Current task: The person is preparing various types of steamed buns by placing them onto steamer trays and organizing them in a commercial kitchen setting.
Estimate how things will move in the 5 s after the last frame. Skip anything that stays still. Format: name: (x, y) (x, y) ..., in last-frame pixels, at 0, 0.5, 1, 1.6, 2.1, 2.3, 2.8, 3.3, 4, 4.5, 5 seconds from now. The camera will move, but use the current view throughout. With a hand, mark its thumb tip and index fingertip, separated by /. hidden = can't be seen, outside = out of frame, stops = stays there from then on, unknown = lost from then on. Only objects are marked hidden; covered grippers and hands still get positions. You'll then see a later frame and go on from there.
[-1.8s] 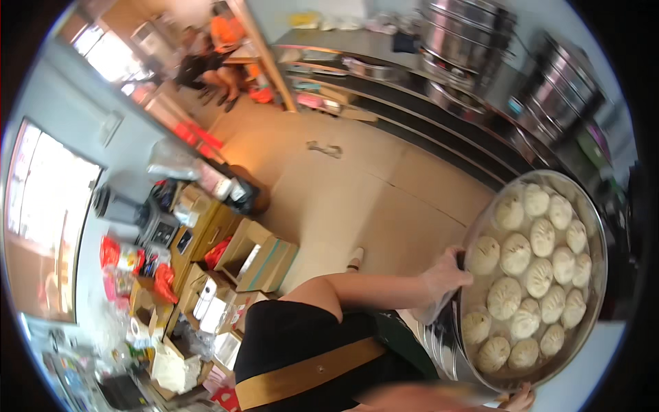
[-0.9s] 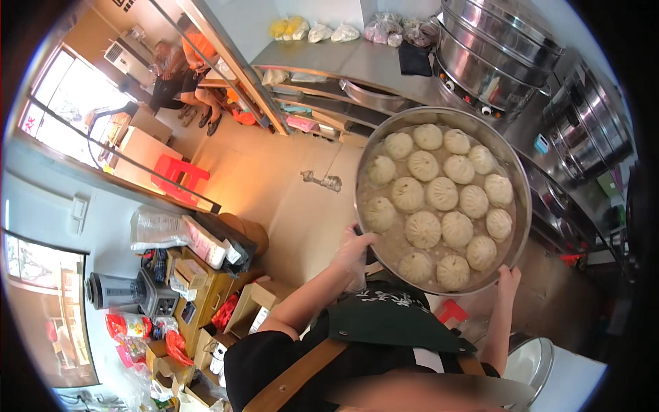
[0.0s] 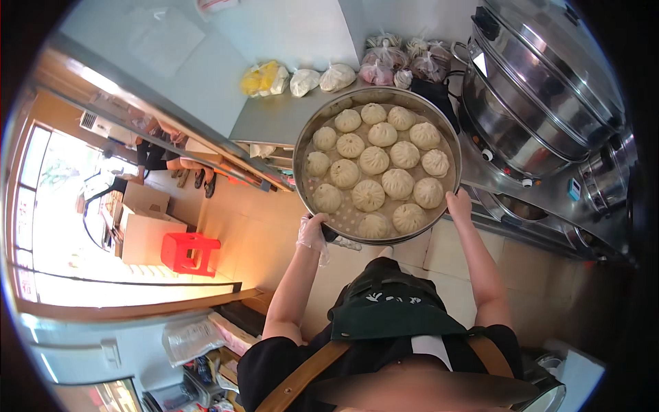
round steel steamer tray full of white buns: (377, 165) (363, 154) (282, 121) (292, 145) (290, 138) (277, 140) (276, 138) (278, 131) stops
left hand: (328, 219)/(326, 211) (314, 210)/(318, 204) (258, 150)/(262, 150) (331, 181)/(340, 186) (240, 173)/(251, 181) (241, 174)/(252, 184) (249, 173)/(259, 178) (330, 177)/(330, 182) (384, 319)/(386, 320) (454, 397)/(456, 397) (535, 373)/(554, 343)
right hand: (450, 194)/(452, 192) (424, 190)/(427, 190) (301, 123)/(319, 128) (328, 218)/(333, 223) (334, 233)/(341, 237) (330, 229)/(337, 234) (329, 229)/(336, 233) (336, 250)/(342, 258) (336, 333)/(336, 337) (372, 397)/(370, 399) outside

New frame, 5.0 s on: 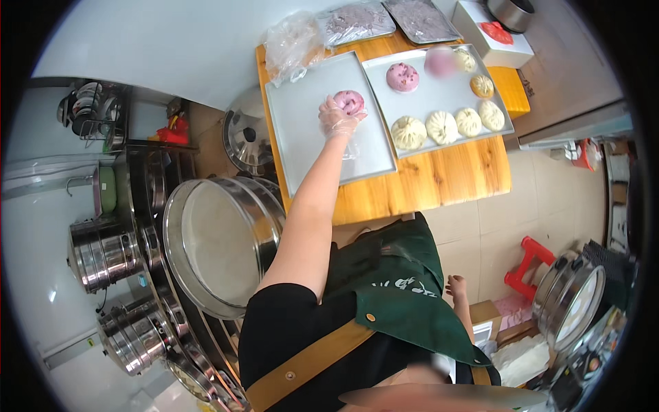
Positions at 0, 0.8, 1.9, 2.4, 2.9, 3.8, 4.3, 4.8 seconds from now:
pink ring bun with red specks: (348, 103) (350, 101) (362, 109) (271, 145) (250, 224) (242, 234) stops
left hand: (364, 116)/(329, 100) (364, 116)/(344, 98) (374, 119)/(351, 111) (287, 153)/(274, 142) (255, 224)/(248, 220) (406, 134)/(395, 118) (414, 144)/(397, 122) (411, 147)/(400, 125)
right hand: (448, 276)/(450, 277) (471, 234)/(473, 234) (462, 242)/(466, 240) (462, 229)/(466, 224) (439, 223)/(443, 215) (466, 231)/(470, 228) stops

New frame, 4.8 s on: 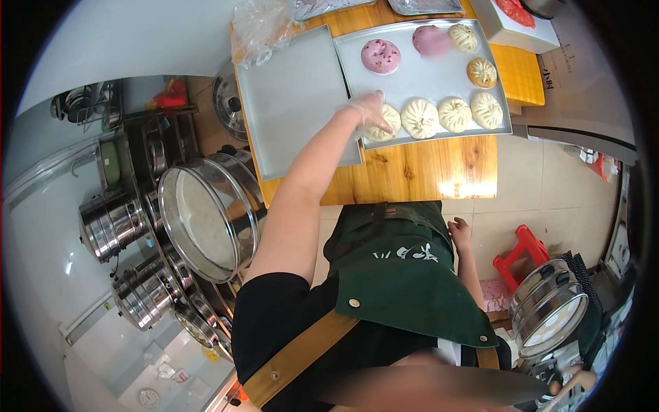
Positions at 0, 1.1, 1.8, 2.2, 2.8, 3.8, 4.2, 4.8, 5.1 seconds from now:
white pleated bun: (382, 123) (216, 185) hidden hidden hidden (206, 187) stops
white pleated bun: (419, 117) (419, 117) (419, 117) (419, 117) (422, 119) (197, 211) (204, 173) (192, 180) (192, 180)
left hand: (387, 131)/(379, 104) (210, 185)/(213, 188) (193, 158)/(185, 161) (374, 69)/(368, 75) (427, 112)/(406, 108) (193, 208)/(198, 203) (197, 171)/(204, 174) (223, 130)/(220, 127) (380, 74)/(379, 80)
right hand: (449, 223)/(454, 218) (417, 205)/(426, 198) (423, 218)/(431, 213) (440, 240)/(446, 238) (442, 244)/(446, 243) (433, 195)/(437, 192) (436, 214)/(441, 211) (428, 220)/(434, 217) (433, 233)/(438, 231)

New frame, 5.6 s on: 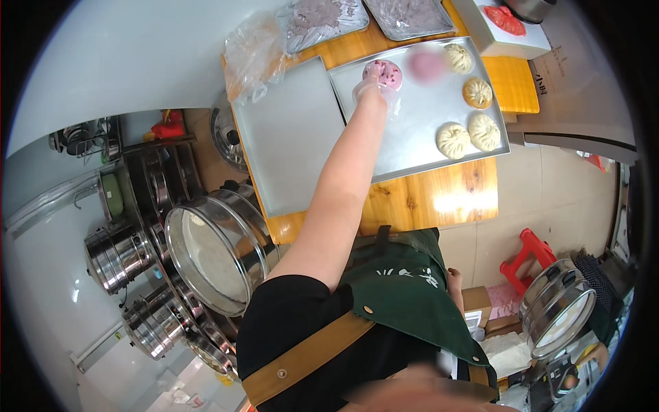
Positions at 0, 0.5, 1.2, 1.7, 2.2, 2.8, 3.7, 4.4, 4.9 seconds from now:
pink ring bun with red specks: (382, 76) (384, 68) (280, 139) (231, 277) (258, 266) (242, 276) stops
pink ring bun with red specks: (425, 65) (425, 65) (425, 65) (425, 65) (425, 65) (425, 65) (415, 60) (208, 258) (217, 267)
left hand: (369, 65)/(377, 74) (381, 56)/(383, 64) (276, 144)/(283, 127) (225, 279)/(227, 267) (254, 266)/(258, 259) (336, 133)/(333, 125) (417, 52)/(411, 59) (224, 254)/(219, 242) (225, 260)/(225, 250)
right hand: (445, 269)/(449, 267) (445, 269)/(450, 267) (449, 246)/(454, 241) (444, 226)/(446, 220) (438, 218)/(439, 213) (437, 249)/(443, 246) (445, 270)/(448, 269) (446, 228)/(448, 224) (432, 221)/(435, 215)

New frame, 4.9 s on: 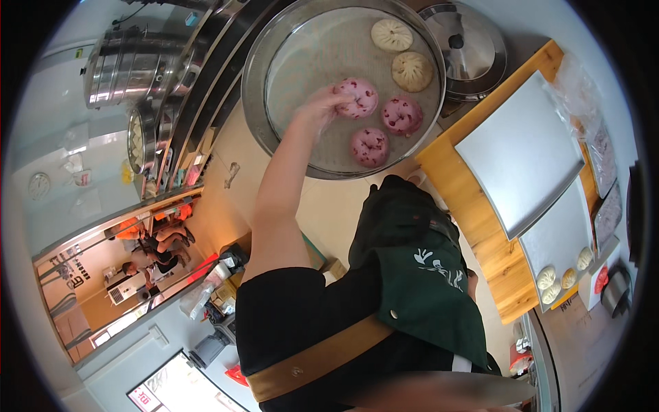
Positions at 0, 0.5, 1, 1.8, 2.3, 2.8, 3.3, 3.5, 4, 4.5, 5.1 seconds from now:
pink ring bun with red specks: (355, 98) (324, 143) (343, 154) stops
orange-stained pleated bun: (568, 278) (568, 278) (568, 278) (568, 278) (563, 274) (566, 279) (579, 251) (574, 213) (361, 72) (379, 67) (379, 67)
left hand: (355, 98)/(355, 86) (317, 148)/(329, 135) (319, 139)/(323, 120) (559, 268)/(560, 251) (563, 269)/(560, 253) (562, 283)/(562, 268) (576, 238)/(573, 233) (561, 190)/(558, 180) (355, 56)/(348, 59) (373, 49)/(350, 46) (576, 249)/(573, 237)
right hand: (462, 270)/(463, 267) (462, 267)/(463, 265) (461, 273)/(463, 271) (429, 308)/(427, 307) (520, 311)/(520, 310) (537, 299)/(531, 299) (535, 302)/(531, 304) (539, 307)/(538, 315) (549, 260)/(553, 271) (533, 282)/(538, 293) (541, 305)/(537, 304)

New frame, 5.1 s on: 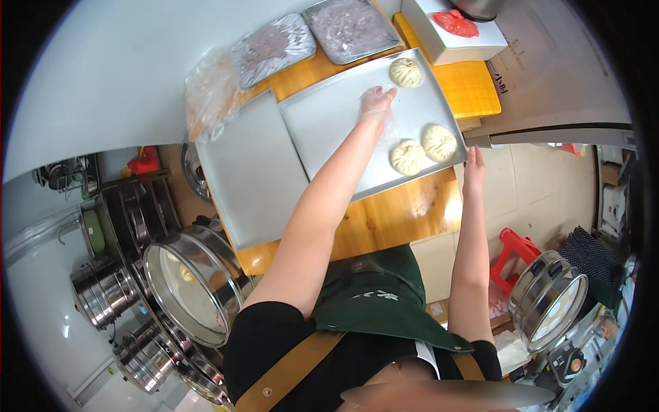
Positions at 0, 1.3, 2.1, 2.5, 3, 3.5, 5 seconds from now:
pleated bun with orange underside: (406, 72) (412, 78) (331, 125) (241, 205) (207, 265) (198, 276) (179, 298)
round translucent paper bun liner: hidden hidden (335, 123) (254, 192) (212, 252) (207, 273) (190, 283)
left hand: (392, 90)/(383, 90) (421, 91)/(406, 66) (298, 121)/(339, 111) (227, 194)/(258, 178) (202, 247)/(211, 239) (195, 259)/(201, 249) (189, 288)/(184, 270)
right hand: (472, 150)/(476, 149) (456, 151)/(464, 149) (370, 132)/(373, 114) (260, 163)/(259, 148) (200, 244)/(200, 242) (197, 258)/(197, 257) (198, 270)/(189, 271)

